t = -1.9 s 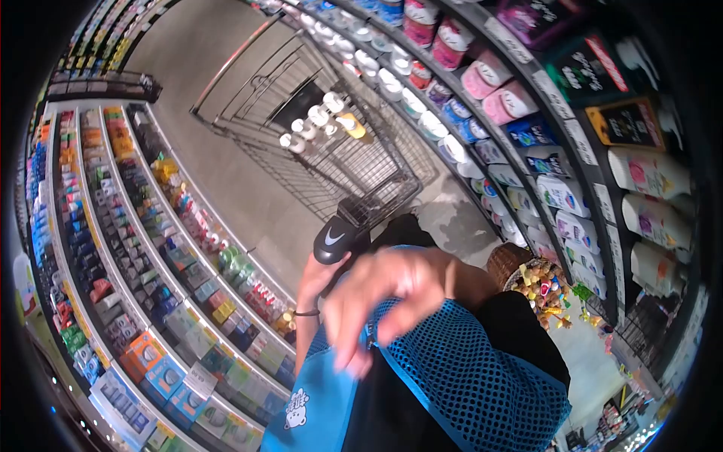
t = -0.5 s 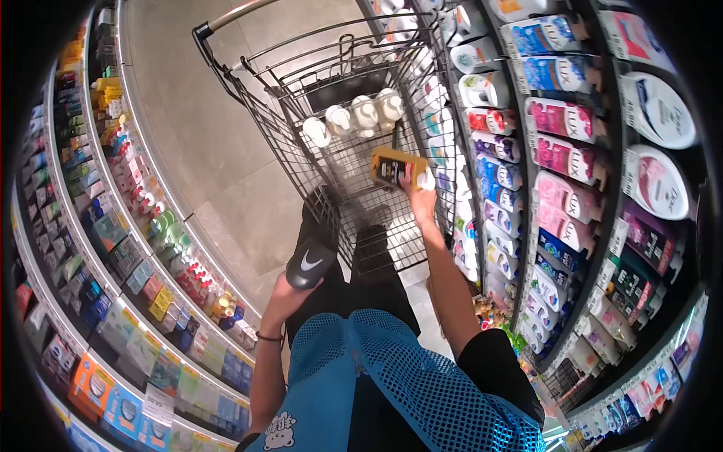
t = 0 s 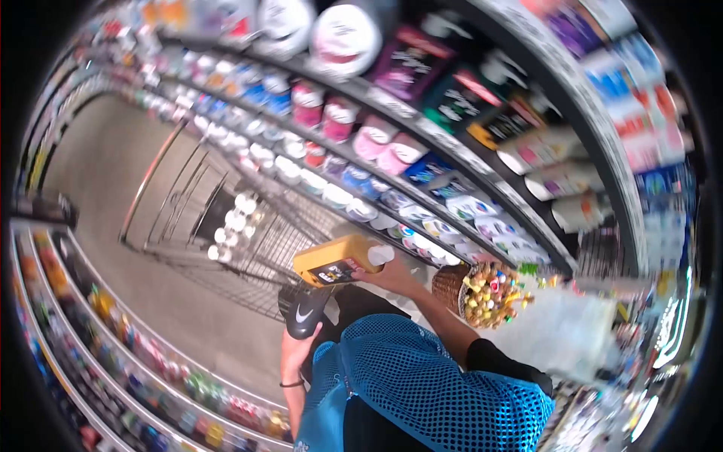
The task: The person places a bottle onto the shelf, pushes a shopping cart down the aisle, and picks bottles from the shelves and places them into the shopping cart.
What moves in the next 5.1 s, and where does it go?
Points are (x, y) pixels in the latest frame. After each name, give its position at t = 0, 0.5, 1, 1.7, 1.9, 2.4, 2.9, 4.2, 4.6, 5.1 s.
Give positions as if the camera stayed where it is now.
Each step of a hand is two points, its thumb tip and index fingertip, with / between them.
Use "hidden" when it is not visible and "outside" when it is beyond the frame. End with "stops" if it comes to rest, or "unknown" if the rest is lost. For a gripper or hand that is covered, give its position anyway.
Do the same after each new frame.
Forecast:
gold pump bottle: (337, 261) (536, 165) (511, 138) (506, 134) stops
white pump bottle with pink label: (218, 253) (218, 253) (218, 253) (218, 253) (218, 253) (218, 253) (217, 252) (213, 253) (274, 264) (505, 271)
black barcode scanner: (304, 313) (341, 309) (337, 306) (327, 314) (313, 326) (245, 340) (231, 337) (227, 335) (254, 332) (397, 309)
left hand: (320, 324)/(310, 313) (359, 321)/(349, 312) (355, 321)/(348, 311) (345, 325)/(335, 316) (331, 336)/(320, 328) (259, 343)/(254, 338) (238, 337)/(236, 334) (234, 336)/(233, 334) (268, 336)/(262, 332) (408, 325)/(400, 311)
right hand: (354, 274)/(361, 247) (550, 195)/(561, 178) (535, 158)/(549, 137) (520, 155)/(539, 153) (472, 180)/(486, 173) (256, 281)/(249, 270) (221, 262)/(219, 243) (209, 260)/(210, 247) (274, 271)/(282, 263) (503, 290)/(513, 265)

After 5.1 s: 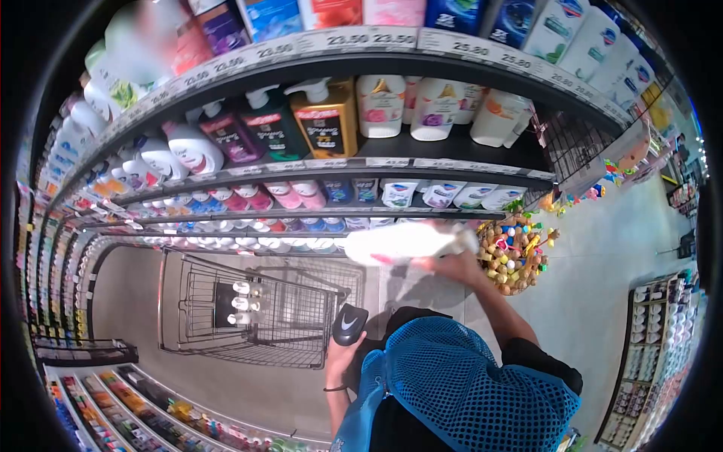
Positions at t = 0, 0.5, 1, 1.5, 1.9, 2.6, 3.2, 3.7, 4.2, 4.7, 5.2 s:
white pump bottle with pink label: (407, 243) (432, 133) (387, 116) (380, 115) (375, 125) stops
white pump bottle with pink label: (243, 304) (243, 304) (243, 304) (243, 304) (243, 304) (243, 304) (241, 318) (286, 329) (457, 230) (489, 136) (439, 125)
wire shopping cart: (258, 307) (258, 307) (258, 307) (258, 307) (258, 307) (240, 315) (255, 313) stops
black barcode scanner: (348, 324) (345, 327) (349, 355) (348, 357) (342, 358) (272, 379) (265, 396) (298, 382) (383, 315) (386, 319) (369, 327)
left hand: (364, 335)/(356, 325) (365, 336)/(357, 329) (368, 357)/(356, 351) (366, 365)/(359, 358) (361, 365)/(353, 358) (282, 382)/(283, 379) (266, 392)/(268, 392) (308, 379)/(304, 378) (405, 325)/(395, 312) (408, 327)/(395, 315) (394, 331)/(378, 323)
right hand: (413, 264)/(416, 231) (438, 153)/(433, 120) (387, 133)/(407, 111) (388, 146)/(409, 134) (396, 185)/(397, 168) (280, 340)/(274, 332) (238, 328)/(238, 314) (291, 335)/(292, 325) (466, 243)/(464, 227) (497, 152)/(497, 130) (446, 134)/(446, 111)

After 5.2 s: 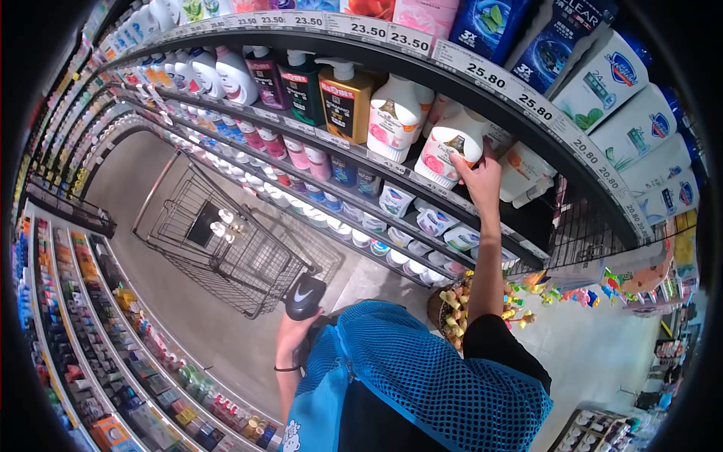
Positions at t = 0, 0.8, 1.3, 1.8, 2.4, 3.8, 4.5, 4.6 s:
white pump bottle with orange label: (220, 231) (220, 231) (220, 231) (220, 231) (220, 231) (221, 231) (288, 273) (338, 276)
black barcode scanner: (303, 296) (303, 312) (258, 340) (231, 344) (218, 307) (194, 324) (264, 307) (291, 299)
left hand: (321, 312)/(313, 298) (320, 325)/(312, 311) (273, 350)/(264, 338) (242, 354)/(238, 342) (229, 313)/(226, 306) (195, 322)/(197, 324) (275, 318)/(272, 311) (300, 313)/(298, 304)
right hand: (451, 156)/(465, 137) (387, 423)/(374, 419) outside outside (96, 314)/(93, 321) (216, 240)/(224, 226) (290, 288)/(298, 263) (334, 293)/(346, 264)

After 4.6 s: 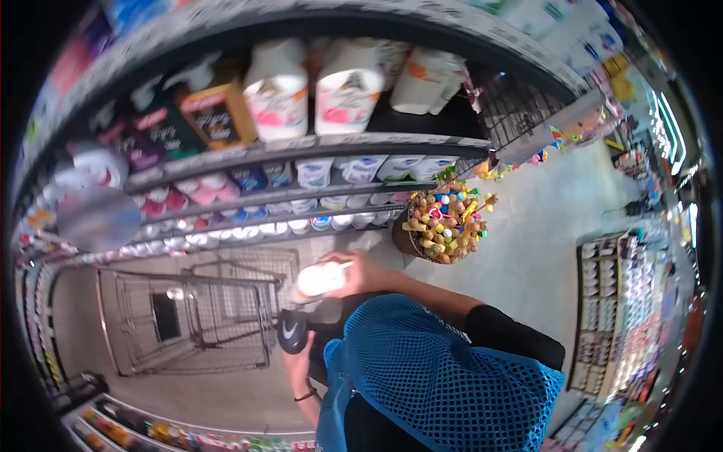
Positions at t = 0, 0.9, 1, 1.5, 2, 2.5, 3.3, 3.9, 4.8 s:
white pump bottle with orange label: (320, 280) (461, 100) (455, 97) (430, 99) (424, 101) (418, 103) stops
white pump bottle with yellow-orange label: (177, 294) (177, 294) (177, 294) (177, 294) (177, 294) (177, 294) (175, 294) (207, 325) (522, 127)
black barcode scanner: (291, 330) (317, 308) (313, 314) (316, 311) (318, 309) (297, 322) (227, 395) (237, 383) (363, 267)
left hand: (310, 335)/(301, 329) (339, 315)/(326, 304) (336, 319)/(324, 310) (336, 321)/(327, 312) (340, 316)/(331, 310) (318, 328)/(306, 320) (229, 391)/(230, 390) (244, 379)/(242, 377) (383, 279)/(372, 270)
right hand: (329, 298)/(319, 264) (476, 115)/(474, 86) (470, 113)/(466, 87) (440, 105)/(446, 74) (437, 113)/(446, 92) (438, 150)/(446, 143) (178, 304)/(175, 286) (213, 328)/(207, 312) (526, 145)/(535, 120)

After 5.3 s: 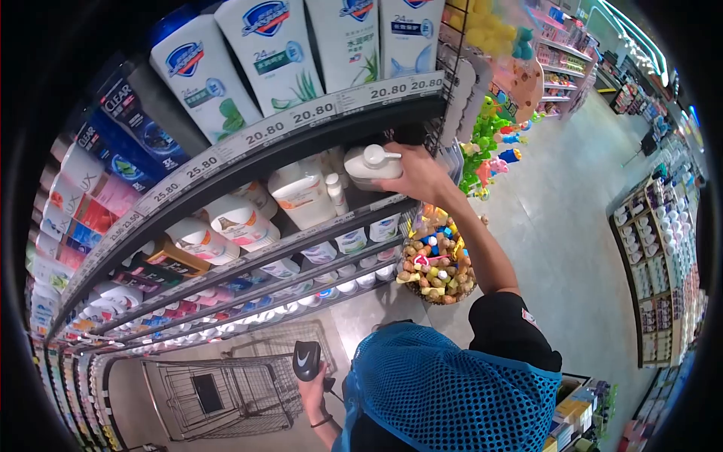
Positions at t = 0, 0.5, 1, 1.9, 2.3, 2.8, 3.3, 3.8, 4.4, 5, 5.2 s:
white pump bottle with yellow-orange label: (374, 166) (368, 164) (365, 166) (364, 180) stops
black barcode scanner: (306, 359) (309, 360) (314, 364) (313, 372) (300, 405) (267, 432) (264, 441) (237, 435) outside outside outside
left hand: (326, 365)/(316, 359) (328, 365)/(319, 360) (332, 367)/(325, 363) (330, 375)/(321, 369) (315, 405)/(304, 398) (280, 436)/(273, 429) (275, 445)/(270, 440) (246, 435)/(240, 432) outside/(236, 450) outside outside
right hand: (377, 183)/(382, 153) (368, 150)/(377, 127) (357, 141)/(377, 122) (325, 318)/(294, 302) outside unknown

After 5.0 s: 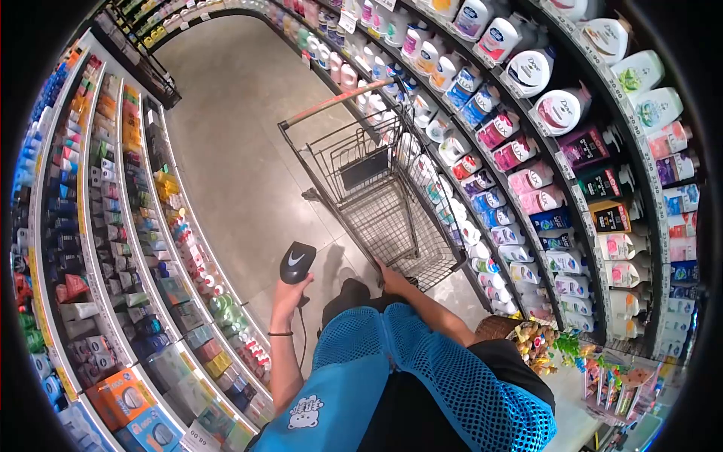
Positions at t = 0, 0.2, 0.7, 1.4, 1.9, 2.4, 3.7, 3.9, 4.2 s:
wire shopping cart: (378, 194) (376, 190) (369, 169) (374, 147) (380, 143) (380, 143) (355, 123) (363, 121) (375, 122)
black barcode scanner: (297, 262) (297, 262) (282, 254) (337, 260) (394, 224) (369, 185) (310, 177) (312, 181) (328, 188)
left hand: (312, 276)/(308, 272) (311, 276)/(308, 273) (300, 268)/(295, 261) (355, 272)/(348, 266) (410, 238)/(402, 236) (382, 202)/(377, 196) (321, 190)/(317, 186) (326, 195)/(320, 189) (337, 204)/(334, 198)
right hand: (384, 281)/(377, 254) (379, 282)/(373, 252) (373, 255)/(368, 227) (393, 228)/(390, 217) (646, 242)/(643, 237) (632, 201)/(629, 205) (355, 189)/(368, 171) (369, 199)/(371, 197) (380, 202)/(377, 200)

